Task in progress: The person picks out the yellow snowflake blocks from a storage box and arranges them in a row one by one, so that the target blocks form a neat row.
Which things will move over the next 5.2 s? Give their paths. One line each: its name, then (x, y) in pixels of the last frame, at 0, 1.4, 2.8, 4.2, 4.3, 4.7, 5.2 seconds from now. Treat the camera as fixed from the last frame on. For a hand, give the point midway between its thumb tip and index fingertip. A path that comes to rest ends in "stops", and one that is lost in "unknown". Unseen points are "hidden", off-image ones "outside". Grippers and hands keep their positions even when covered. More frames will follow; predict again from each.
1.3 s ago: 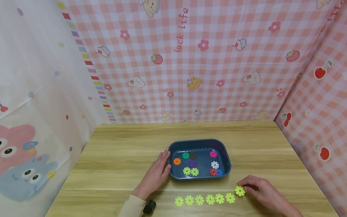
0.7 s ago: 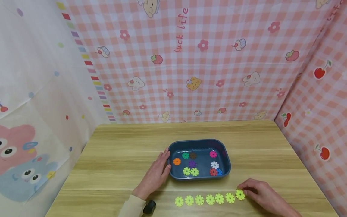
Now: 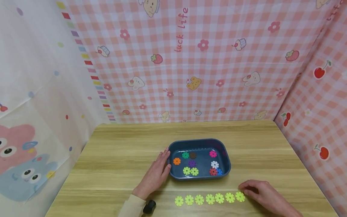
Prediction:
yellow snowflake block: (195, 172) (195, 172) (194, 172) (198, 169) (198, 167) (200, 165) (206, 164)
right hand: (237, 187) (202, 167) (191, 168) (194, 163) (195, 163) (197, 160) (204, 159)

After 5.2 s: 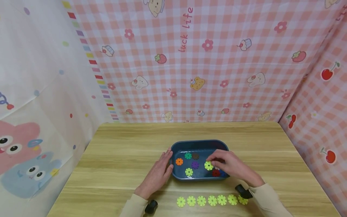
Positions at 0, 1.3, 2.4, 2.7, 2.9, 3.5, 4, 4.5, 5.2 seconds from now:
yellow snowflake block: (209, 165) (235, 174) (250, 188) (254, 192) (255, 193) (255, 196) stops
right hand: (207, 160) (232, 168) (247, 181) (250, 185) (250, 186) (250, 189) (249, 186) (229, 173) (196, 167)

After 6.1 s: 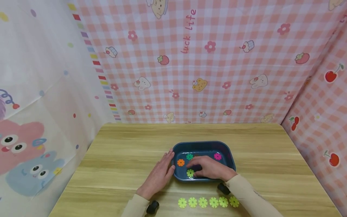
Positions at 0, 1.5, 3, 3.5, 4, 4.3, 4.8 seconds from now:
yellow snowflake block: (190, 173) (194, 169) (219, 167) (230, 170) (240, 174) (246, 176) (254, 179)
right hand: (187, 169) (191, 168) (215, 166) (225, 168) (236, 172) (242, 173) (249, 177)

